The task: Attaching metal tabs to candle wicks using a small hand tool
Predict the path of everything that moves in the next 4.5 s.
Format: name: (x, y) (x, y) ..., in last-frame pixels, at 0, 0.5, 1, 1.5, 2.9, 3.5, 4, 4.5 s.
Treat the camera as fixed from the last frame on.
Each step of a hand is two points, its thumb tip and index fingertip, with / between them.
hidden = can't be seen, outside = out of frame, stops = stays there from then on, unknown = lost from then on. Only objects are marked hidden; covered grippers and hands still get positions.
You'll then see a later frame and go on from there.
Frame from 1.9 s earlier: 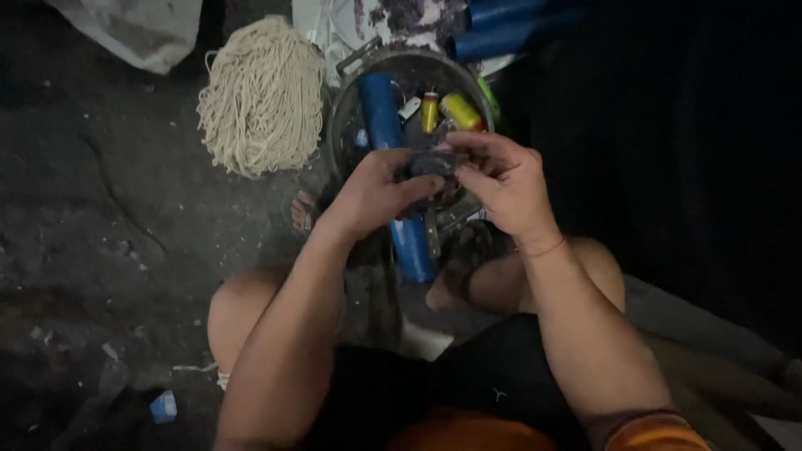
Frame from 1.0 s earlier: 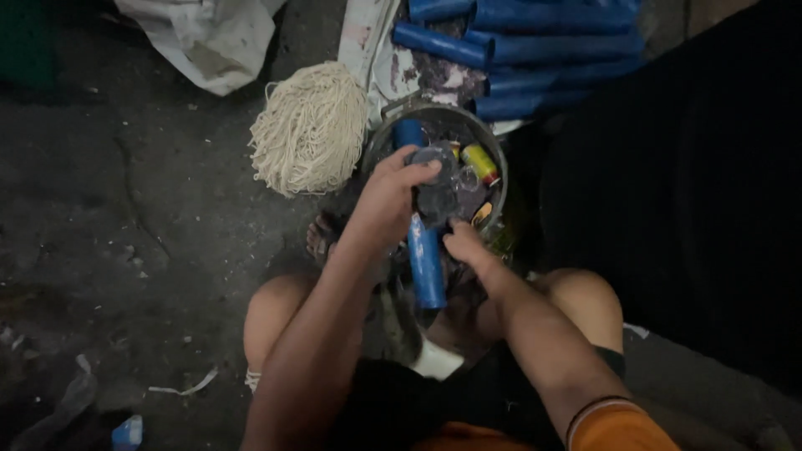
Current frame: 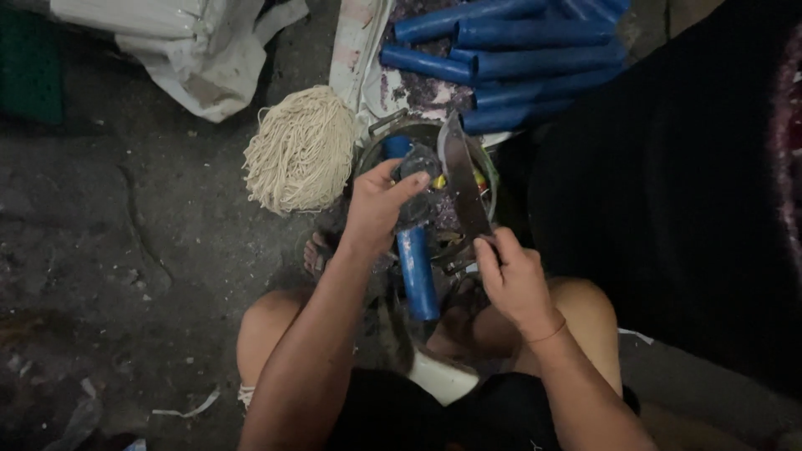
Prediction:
dark gray round disc: (420, 168) (434, 193) (421, 190) (414, 175) (421, 213) (416, 231) (425, 281) hidden
dark gray round disc: (416, 204) (437, 223) (430, 219) (415, 212) (413, 245) hidden hidden hidden
large kitchen knife: (466, 188) (467, 185) (441, 180) (452, 167) hidden hidden hidden hidden
left hand: (424, 177)/(421, 171) (444, 195)/(439, 193) (420, 191)/(418, 191) (408, 179)/(408, 179) (429, 219)/(419, 223) (443, 243)/(430, 243) (441, 318)/(422, 306) (469, 391)/(463, 371)
right hand: (481, 243)/(486, 248) (476, 236)/(486, 241) (451, 235)/(462, 218) (461, 224)/(450, 207) (443, 212)/(435, 190) (426, 217)/(424, 206) (440, 260)/(437, 247) (476, 307)/(463, 284)

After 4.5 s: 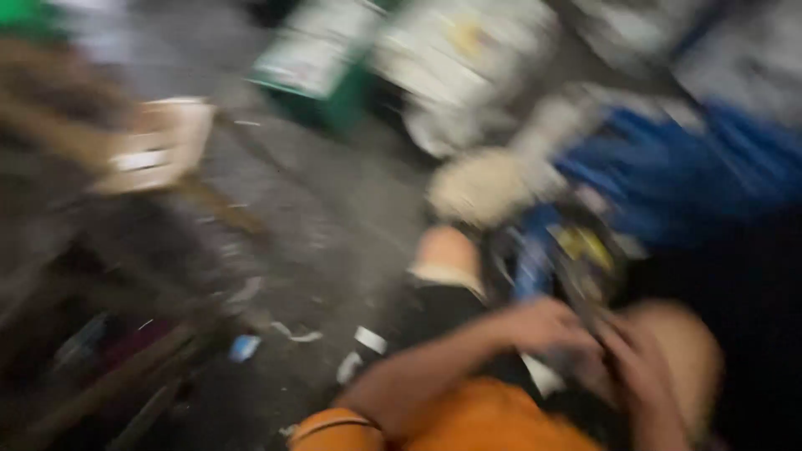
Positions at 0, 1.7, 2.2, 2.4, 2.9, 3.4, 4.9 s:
dark gray round disc: hidden (558, 317) (547, 323) (532, 336) (545, 337) (535, 327) (522, 327)
dark gray round disc: hidden (573, 321) (593, 344) (697, 341) outside hidden hidden
left hand: (595, 345)/(584, 351) (557, 333)/(561, 315) (550, 337)/(554, 315) (538, 328)/(539, 324) (544, 345)/(548, 329) (532, 334)/(538, 318) (522, 334)/(526, 322)
right hand: (600, 330)/(591, 314) (565, 335)/(568, 310) (585, 359)/(591, 328) (685, 350)/(696, 320) outside outside outside

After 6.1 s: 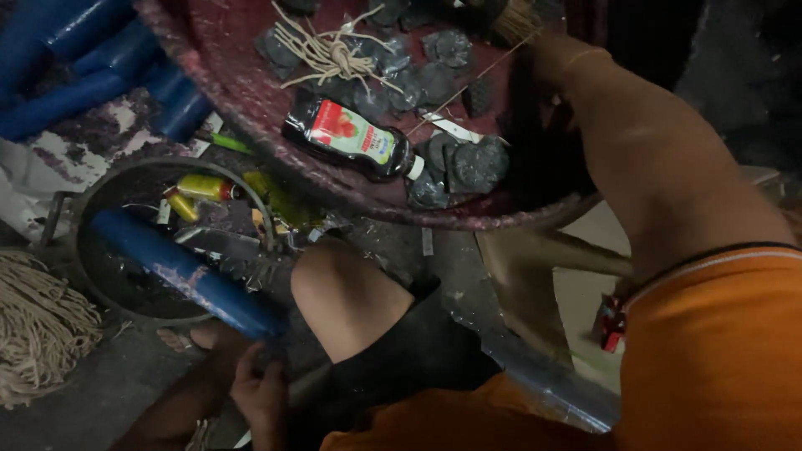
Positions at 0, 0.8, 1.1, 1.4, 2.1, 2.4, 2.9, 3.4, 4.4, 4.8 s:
dark gray round disc: (268, 357) (266, 353) (259, 368) (281, 429) outside outside outside outside (300, 445) outside
thin square metal tab: hidden hidden (505, 80) (373, 343) outside outside outside outside (302, 442) outside
left hand: (274, 365)/(261, 344) (275, 361)/(264, 338) (269, 362)/(264, 346) (310, 435)/(298, 413) outside outside outside outside outside/(290, 442) outside
right hand: (539, 66)/(538, 64) (522, 63)/(521, 50) (521, 71)/(518, 59) (404, 342)/(403, 310) outside outside (313, 446)/(333, 426) (318, 439)/(339, 420) (316, 420)/(306, 403) outside

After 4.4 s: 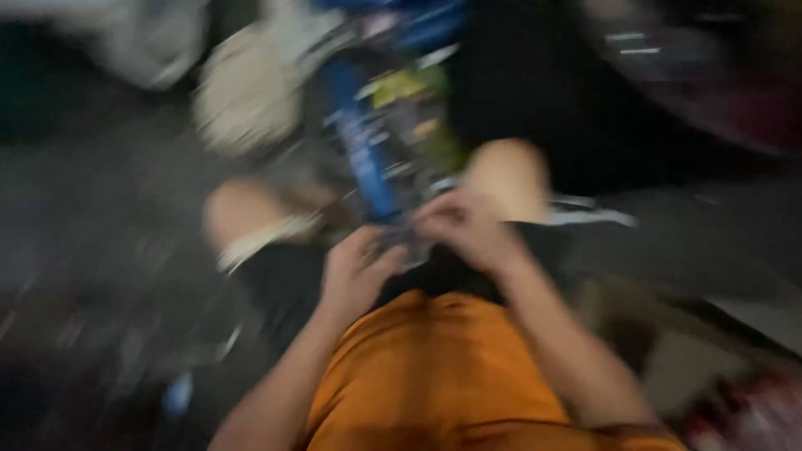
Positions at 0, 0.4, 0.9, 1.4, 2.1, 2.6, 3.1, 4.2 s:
dark gray round disc: (395, 241) (193, 210) (217, 206) (207, 203) (398, 232) (371, 202) (396, 208) (407, 218)
thin square metal tab: (399, 238) (192, 204) (219, 203) (208, 200) (401, 230) (373, 199) (394, 208) (409, 216)
short white cotton wick: (266, 237) (266, 237) (279, 224) (462, 151) (449, 213) (438, 184) (402, 232) (414, 245)
left hand: (400, 251)/(388, 236) (196, 208)/(186, 206) (218, 211)/(211, 210) (208, 205)/(198, 205) (405, 242)/(405, 220) (372, 211)/(365, 192) (395, 210)/(391, 197) (414, 229)/(415, 211)
right hand: (420, 227)/(420, 214) (311, 214)/(307, 211) (315, 213)/(317, 211) (508, 139)/(510, 136) (479, 209)/(470, 206) (487, 185)/(491, 177) (401, 215)/(397, 213) (426, 218)/(427, 202)

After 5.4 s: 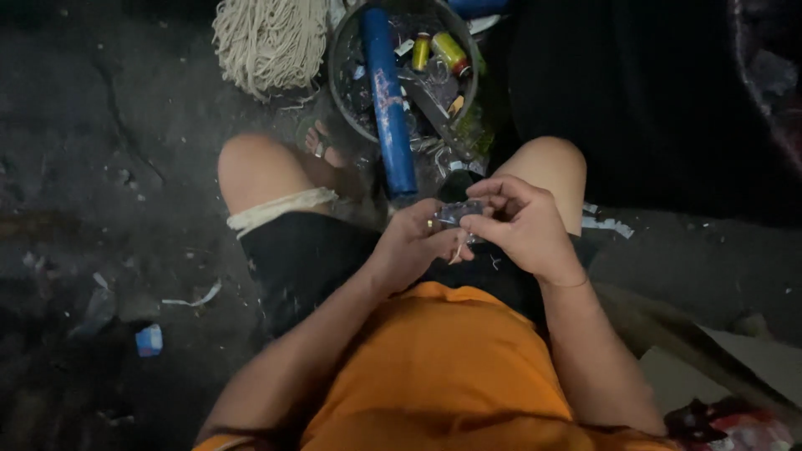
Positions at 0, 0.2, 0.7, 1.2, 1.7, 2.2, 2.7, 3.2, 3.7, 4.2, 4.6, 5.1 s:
dark gray round disc: (456, 218) (442, 212) (416, 200) (397, 192) (395, 198) (400, 192) (393, 181) (422, 102) (484, 209) (478, 189) (454, 177) (479, 178)
thin square metal tab: (460, 215) (445, 210) (418, 199) (400, 191) (397, 196) (402, 191) (410, 159) (425, 100) (487, 209) (481, 188) (457, 175) (483, 178)
short white cotton wick: (460, 246) hidden hidden hidden hidden hidden hidden (428, 134) (436, 162) (443, 188) (449, 207) (470, 210)
thin wooden stick: outside outside outside outside outside outside outside hidden hidden hidden (486, 227) (499, 230)
left hand: (468, 232)/(464, 217) (452, 215)/(447, 208) (425, 196)/(422, 189) (407, 196)/(392, 197) (404, 202)/(389, 202) (410, 197)/(396, 192) (404, 186)/(395, 179) (411, 131)/(419, 101) (489, 222)/(492, 207) (485, 200)/(485, 182) (456, 186)/(440, 161) (487, 187)/(476, 173)
right hand: (464, 221)/(473, 186) (461, 195)/(464, 173) (533, 177)/(546, 146) outside (759, 120)/(761, 122) outside outside (617, 361)/(511, 258) unknown

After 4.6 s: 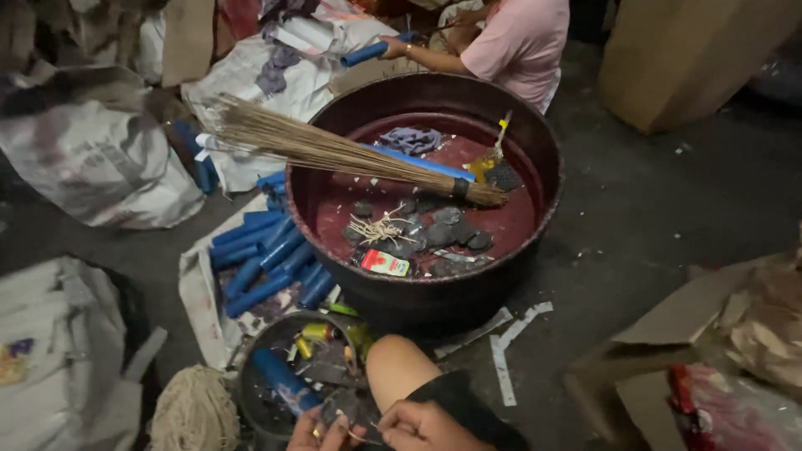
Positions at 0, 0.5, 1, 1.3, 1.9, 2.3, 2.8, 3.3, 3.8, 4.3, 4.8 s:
dark gray round disc: (343, 412) (348, 402) (346, 401) (343, 400) (350, 402) (353, 401) (342, 401) (347, 411) (353, 413) (359, 422) (352, 422)
thin square metal tab: (345, 410) (351, 399) (348, 399) (345, 398) (352, 400) (355, 398) (343, 397) (348, 408) (354, 409) (359, 419) (353, 419)
short white cotton wick: (357, 435) (361, 426) (357, 427) (352, 425) (358, 425) (362, 425) (361, 426) (359, 427) (366, 431) (370, 450) (367, 447)
thin wooden stick: (371, 430) (393, 420) (396, 416) (398, 413) (397, 415) (396, 414) (382, 424) (363, 436) (368, 424) outside outside
left hand: (347, 417)/(328, 411) (355, 404)/(347, 400) (346, 411)/(322, 394) (340, 410)/(315, 399) (352, 402)/(342, 399) (356, 406)/(346, 406) (346, 403)/(328, 395) (352, 422)/(336, 405) (363, 422)/(347, 406) (372, 430)/(362, 415) (366, 432)/(357, 421)
right hand: (384, 427)/(383, 436) (401, 416)/(395, 416) (403, 407)/(395, 410) (403, 406)/(395, 409) (403, 406)/(398, 408) (404, 407)/(400, 409) (411, 392)/(406, 384) (371, 438)/(361, 434) (378, 425)/(371, 424) (378, 410)/(377, 399) (391, 406)/(381, 409)

